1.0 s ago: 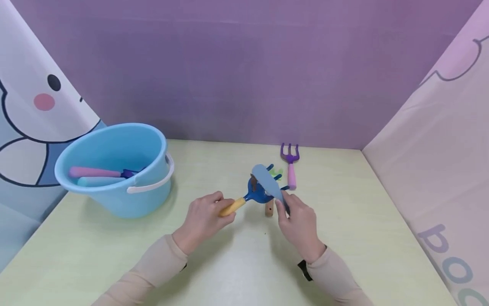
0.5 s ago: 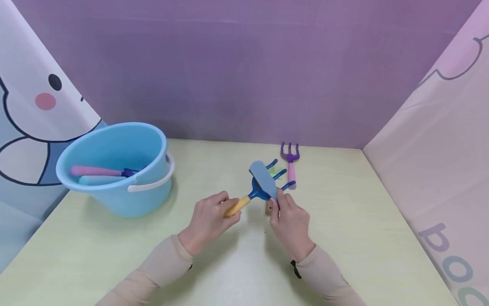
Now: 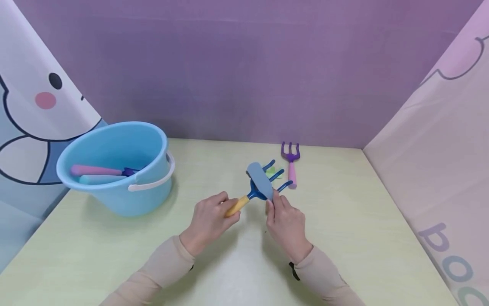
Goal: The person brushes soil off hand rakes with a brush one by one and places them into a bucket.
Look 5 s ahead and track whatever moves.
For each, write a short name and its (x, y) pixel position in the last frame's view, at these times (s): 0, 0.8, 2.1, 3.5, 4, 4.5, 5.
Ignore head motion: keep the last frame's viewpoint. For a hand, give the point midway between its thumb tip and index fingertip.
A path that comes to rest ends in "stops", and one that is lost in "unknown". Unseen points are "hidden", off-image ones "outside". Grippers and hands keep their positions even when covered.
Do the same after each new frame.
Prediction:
blue hand rake with yellow handle: (250, 196) (250, 194) (251, 197) (240, 189) (233, 178) (236, 180) (247, 187)
light blue brush: (265, 186) (263, 189) (276, 182) (295, 183) (295, 182) (290, 182) (274, 177)
left hand: (236, 208) (236, 206) (237, 207) (230, 205) (225, 194) (229, 196) (240, 203)
right hand: (269, 196) (267, 199) (280, 193) (298, 196) (298, 195) (292, 194) (276, 190)

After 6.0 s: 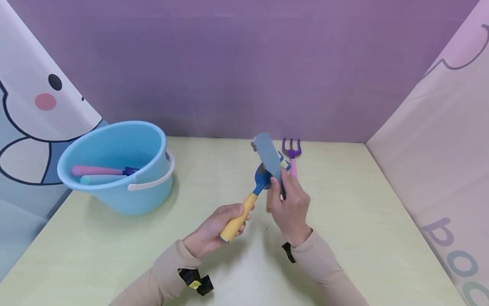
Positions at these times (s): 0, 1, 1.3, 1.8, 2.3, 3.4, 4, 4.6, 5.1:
blue hand rake with yellow handle: (256, 191) (255, 192) (255, 194) (254, 195) (251, 191) (249, 189) (242, 185) (245, 190) (237, 192)
light blue brush: (272, 162) (268, 167) (269, 168) (272, 163) (264, 176) (280, 171) (285, 172) (297, 174) (297, 174)
left hand: (249, 209) (248, 210) (248, 212) (247, 214) (244, 208) (242, 206) (235, 204) (235, 207) (226, 208)
right hand: (274, 174) (274, 178) (274, 177) (274, 175) (267, 186) (281, 183) (288, 184) (297, 184) (297, 185)

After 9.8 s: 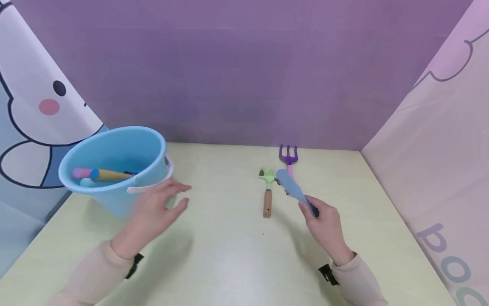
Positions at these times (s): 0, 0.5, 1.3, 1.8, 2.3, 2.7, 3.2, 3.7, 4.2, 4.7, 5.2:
light blue brush: (295, 190) (301, 190) (301, 190) (300, 192) (300, 190) (301, 189) (300, 189) (303, 189) (305, 193) (300, 194) (293, 192)
green hand rake with wooden handle: (268, 191) (268, 191) (268, 187) (268, 187) (266, 187) (263, 185) (262, 183) (258, 183) (245, 196) (237, 205) (234, 207)
left hand: (189, 195) (239, 215) (272, 206) (268, 200) (263, 199) (260, 194) (256, 188) (254, 190) (241, 203) (232, 211) (228, 215)

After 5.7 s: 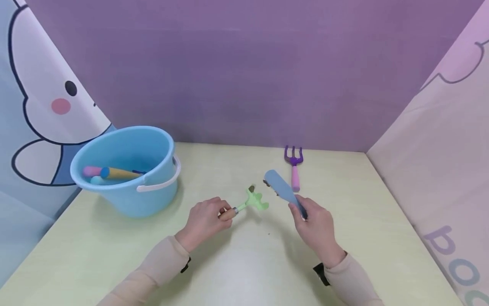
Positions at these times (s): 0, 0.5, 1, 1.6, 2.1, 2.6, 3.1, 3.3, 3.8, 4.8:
light blue brush: (286, 191) (264, 192) (262, 191) (262, 189) (263, 187) (264, 184) (270, 179) (268, 180) (269, 181) (287, 174)
green hand rake with wooden handle: (237, 210) (243, 209) (248, 209) (247, 209) (248, 208) (246, 208) (241, 208) (241, 208) (244, 208) (229, 197)
left hand: (229, 217) (232, 215) (236, 216) (235, 218) (236, 217) (235, 218) (227, 218) (226, 218) (230, 220) (226, 207)
right hand: (291, 203) (270, 200) (268, 197) (269, 194) (268, 193) (267, 191) (272, 187) (271, 188) (272, 189) (288, 185)

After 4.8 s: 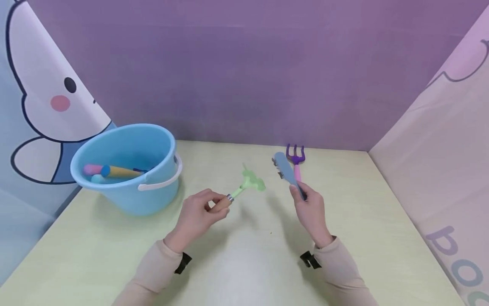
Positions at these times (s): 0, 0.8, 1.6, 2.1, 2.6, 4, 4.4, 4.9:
light blue brush: (290, 174) (291, 175) (293, 173) (283, 170) (265, 171) stops
green hand rake with wooden handle: (231, 197) (223, 195) (233, 193) (240, 200) stops
left hand: (227, 207) (223, 204) (233, 200) (240, 206) (245, 206) (244, 208) stops
right hand: (290, 185) (293, 186) (294, 185) (284, 185) (266, 186) stops

